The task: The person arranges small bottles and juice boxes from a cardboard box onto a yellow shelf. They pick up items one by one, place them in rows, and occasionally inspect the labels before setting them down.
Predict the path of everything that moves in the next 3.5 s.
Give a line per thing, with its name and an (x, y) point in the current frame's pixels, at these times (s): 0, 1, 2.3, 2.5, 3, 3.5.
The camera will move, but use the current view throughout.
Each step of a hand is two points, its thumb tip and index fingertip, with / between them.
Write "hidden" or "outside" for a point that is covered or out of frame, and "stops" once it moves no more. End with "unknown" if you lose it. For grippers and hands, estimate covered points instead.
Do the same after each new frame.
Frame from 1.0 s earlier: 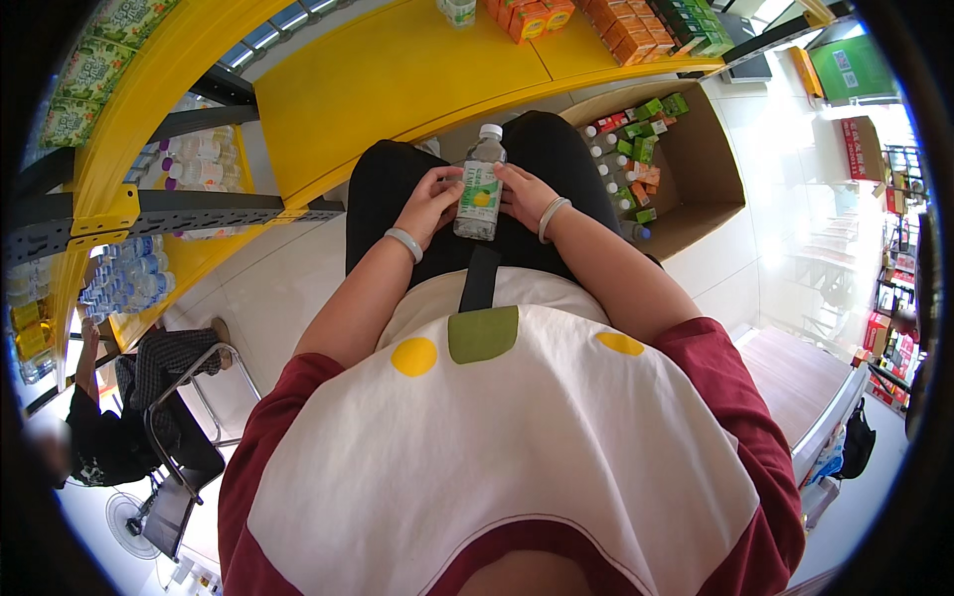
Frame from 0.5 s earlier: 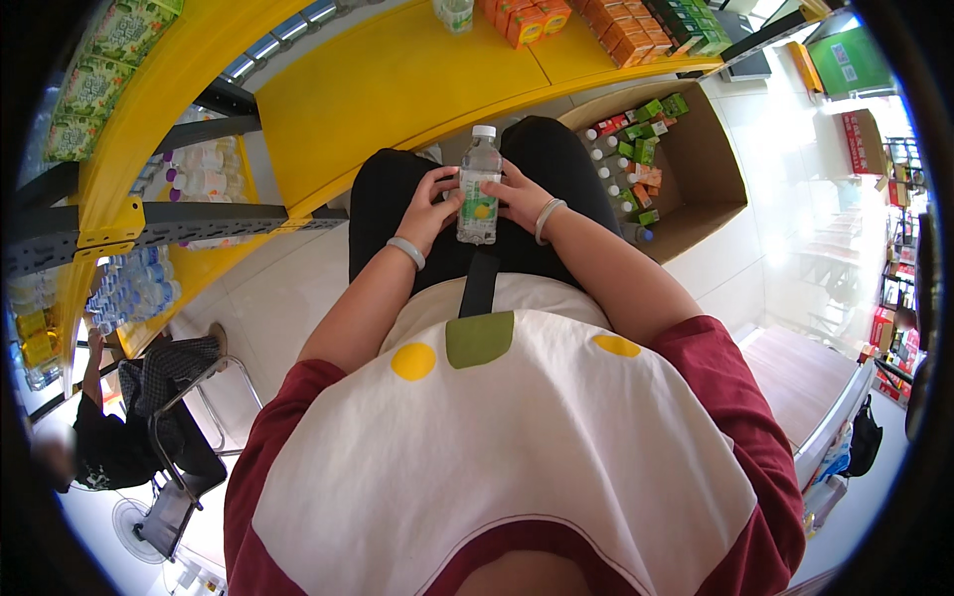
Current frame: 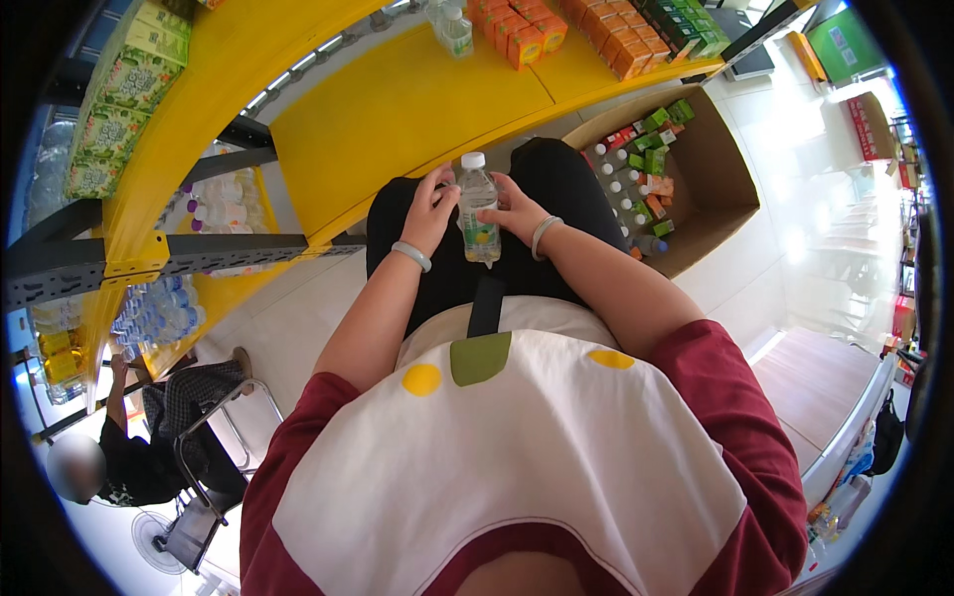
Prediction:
clear bottle with white cap and green lemon label: (479, 212) (467, 147) (473, 58) (471, 55) (464, 53) (459, 50)
left hand: (457, 189)/(451, 166) (472, 135)/(458, 121) (468, 51)/(455, 43) (466, 47)/(454, 38) (456, 45)/(446, 34) (452, 44)/(442, 33)
right hand: (478, 216)/(484, 177) (474, 167)/(491, 143) (458, 84)/(470, 72) (455, 80)/(468, 67) (445, 78)/(457, 66) (440, 72)/(457, 64)

